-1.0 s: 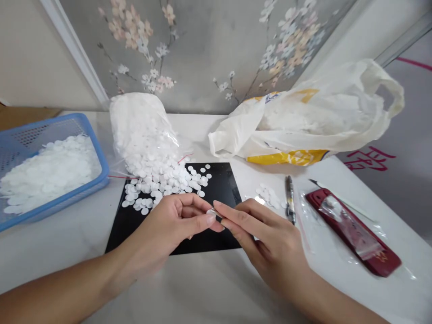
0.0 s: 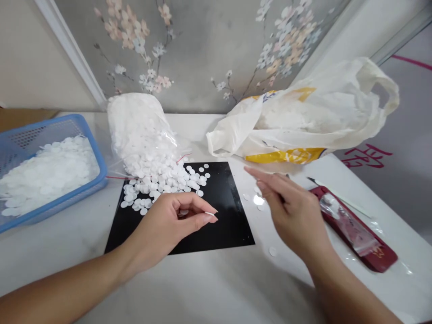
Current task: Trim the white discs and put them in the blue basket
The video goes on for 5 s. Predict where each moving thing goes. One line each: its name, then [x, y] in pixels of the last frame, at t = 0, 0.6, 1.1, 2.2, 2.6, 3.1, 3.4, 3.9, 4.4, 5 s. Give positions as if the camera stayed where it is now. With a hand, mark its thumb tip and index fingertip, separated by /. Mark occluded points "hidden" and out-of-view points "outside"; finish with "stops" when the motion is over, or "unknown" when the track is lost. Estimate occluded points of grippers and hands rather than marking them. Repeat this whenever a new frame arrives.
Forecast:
red-handled thread snips: [280, 194] [273, 188] [208, 211] [212, 194] [205, 192] [231, 184] [223, 193] [263, 175] [237, 201] [235, 206]
white disc: [210, 214] [147, 157] hidden hidden hidden hidden hidden hidden hidden hidden
white disc: hidden hidden hidden hidden hidden hidden hidden hidden [206, 195] [209, 210]
left hand: [217, 215]/[216, 217] [142, 152]/[145, 161] [156, 202]/[159, 208] [187, 202]/[185, 207] [181, 191]/[185, 195] [199, 213]/[193, 216] [193, 202]/[187, 210] [197, 197]/[200, 201] [203, 191]/[196, 204] [207, 193]/[203, 216]
right hand: [261, 182]/[245, 168] [256, 187]/[260, 188] [198, 211]/[196, 216] [203, 193]/[194, 194] [199, 197]/[198, 197] [222, 187]/[223, 190] [215, 196]/[219, 203] [250, 175]/[243, 176] [215, 205]/[214, 199] [207, 215]/[211, 213]

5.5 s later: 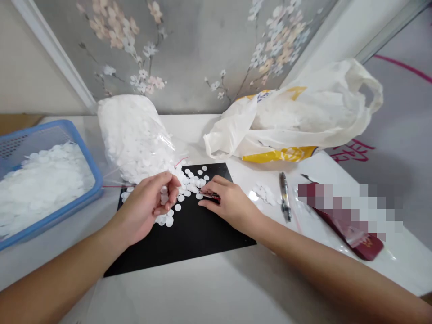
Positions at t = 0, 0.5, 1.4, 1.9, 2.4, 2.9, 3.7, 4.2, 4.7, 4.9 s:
red-handled thread snips: [211, 196] [225, 191] [223, 193] [218, 199] [259, 182] [181, 229] [221, 201] [222, 210] [220, 208] [208, 213]
white disc: hidden [211, 201] [203, 209] [198, 214] hidden hidden hidden hidden hidden hidden
left hand: [175, 177]/[176, 187] [192, 200]/[197, 199] [194, 208]/[192, 209] [200, 207]/[202, 208] unknown
right hand: [203, 200]/[204, 199] [212, 199]/[218, 204] [204, 205]/[209, 212] [198, 211]/[205, 219] [240, 181]/[238, 183] [179, 232]/[174, 228] [212, 201]/[208, 205] [209, 212]/[216, 220] [208, 206]/[204, 207] [206, 210]/[203, 216]

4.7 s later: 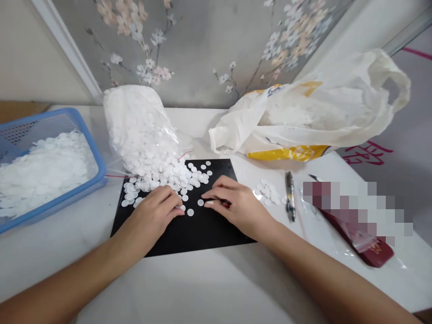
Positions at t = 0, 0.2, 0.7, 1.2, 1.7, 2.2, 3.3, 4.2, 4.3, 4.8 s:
red-handled thread snips: [221, 202] [209, 207] [233, 190] [230, 197] [224, 199] [222, 205] [200, 217] [224, 201] [221, 206] [206, 220]
left hand: [182, 206]/[183, 213] [179, 201]/[179, 209] [179, 206]/[182, 211] [181, 204]/[183, 207] [202, 225]/[197, 213] [199, 218]/[198, 215] [196, 221]/[198, 222] [165, 183]/[165, 193] [165, 188]/[167, 188] [182, 220]/[179, 228]
right hand: [209, 200]/[205, 201] [207, 204]/[204, 210] [222, 191]/[217, 196] [215, 203]/[219, 205] [204, 205]/[208, 213] [209, 199]/[200, 203] [206, 220]/[192, 206] [213, 198]/[209, 205] [207, 204]/[201, 205] [203, 213]/[196, 221]

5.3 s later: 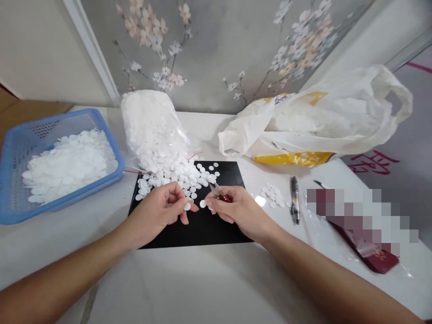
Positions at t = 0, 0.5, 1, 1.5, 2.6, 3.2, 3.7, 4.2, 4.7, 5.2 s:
red-handled thread snips: [221, 195] [203, 205] [197, 205] [204, 191] [212, 198] [207, 194] [211, 184] [209, 191] [210, 192] [204, 192]
white disc: [203, 203] [182, 221] hidden hidden hidden hidden hidden hidden hidden hidden
white disc: hidden hidden hidden hidden hidden hidden [191, 197] [185, 206] [188, 203] hidden
left hand: [189, 198]/[183, 207] [187, 188]/[196, 207] [167, 178]/[173, 179] [190, 195]/[186, 202] [187, 195]/[186, 191] [182, 185]/[181, 196] [190, 198]/[188, 197] [189, 196]/[184, 203] [191, 202]/[187, 206] [174, 184]/[167, 195]
right hand: [204, 199]/[207, 206] [186, 209]/[190, 216] [197, 204]/[190, 209] [188, 202]/[194, 211] [204, 193]/[192, 198] [199, 196]/[200, 201] [193, 191]/[198, 202] [189, 199]/[198, 203] [190, 199]/[197, 207] [198, 192]/[192, 191]

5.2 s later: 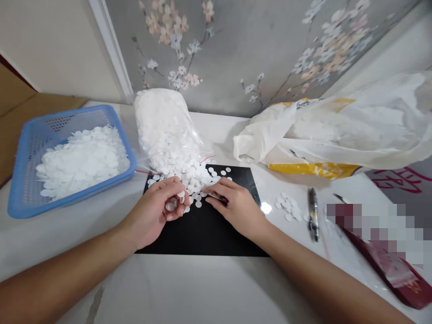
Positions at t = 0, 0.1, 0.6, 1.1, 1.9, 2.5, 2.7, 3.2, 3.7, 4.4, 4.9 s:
red-handled thread snips: [216, 196] [215, 196] [223, 198] [215, 199] [247, 218] [228, 217] [224, 222] [223, 226] [222, 228] [225, 224] [249, 238]
white disc: hidden hidden hidden hidden [215, 223] [210, 216] [213, 218] [215, 222] [215, 224] [216, 228] [217, 233]
left hand: [188, 186]/[180, 198] [188, 192]/[175, 197] [186, 176]/[184, 197] [189, 187]/[193, 188] [224, 228]/[220, 229] [218, 215]/[212, 216] [219, 217]/[215, 222] [219, 222]/[221, 230] [222, 225]/[222, 231] [225, 226]/[222, 234] [225, 236]/[222, 213]
right hand: [210, 196]/[204, 195] [211, 196]/[204, 198] [211, 200]/[216, 207] [207, 202]/[209, 207] [217, 223]/[219, 226] [239, 223]/[221, 198] [234, 231]/[217, 209] [233, 233]/[216, 213] [233, 235]/[215, 216] [237, 228]/[219, 213] [224, 235]/[215, 223]

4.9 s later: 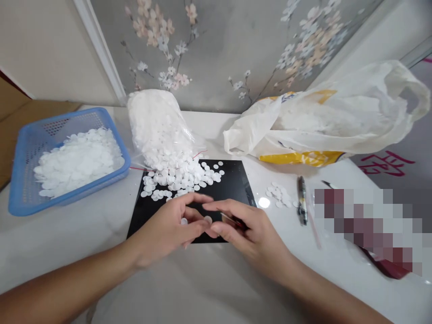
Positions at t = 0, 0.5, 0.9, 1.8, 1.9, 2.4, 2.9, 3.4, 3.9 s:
red-handled thread snips: [236, 221] [263, 199] [288, 183] [229, 204] [231, 202] [232, 200] [233, 199] [250, 191] [235, 199]
white disc: [207, 221] [196, 214] hidden hidden hidden hidden hidden hidden hidden
left hand: [214, 222]/[213, 203] [194, 214]/[195, 188] [71, 137]/[70, 146] [193, 215]/[197, 217] [189, 214]/[188, 208] [196, 212]/[204, 201] [188, 198]/[193, 194] [191, 197]/[194, 205] [202, 214]/[206, 222]
right hand: [213, 221]/[205, 212] [246, 193]/[253, 208] [274, 177]/[267, 184] [220, 201]/[216, 204] [223, 200]/[217, 201] [223, 198]/[219, 200] [222, 199]/[223, 203] [236, 189]/[230, 192] [224, 196]/[219, 197]

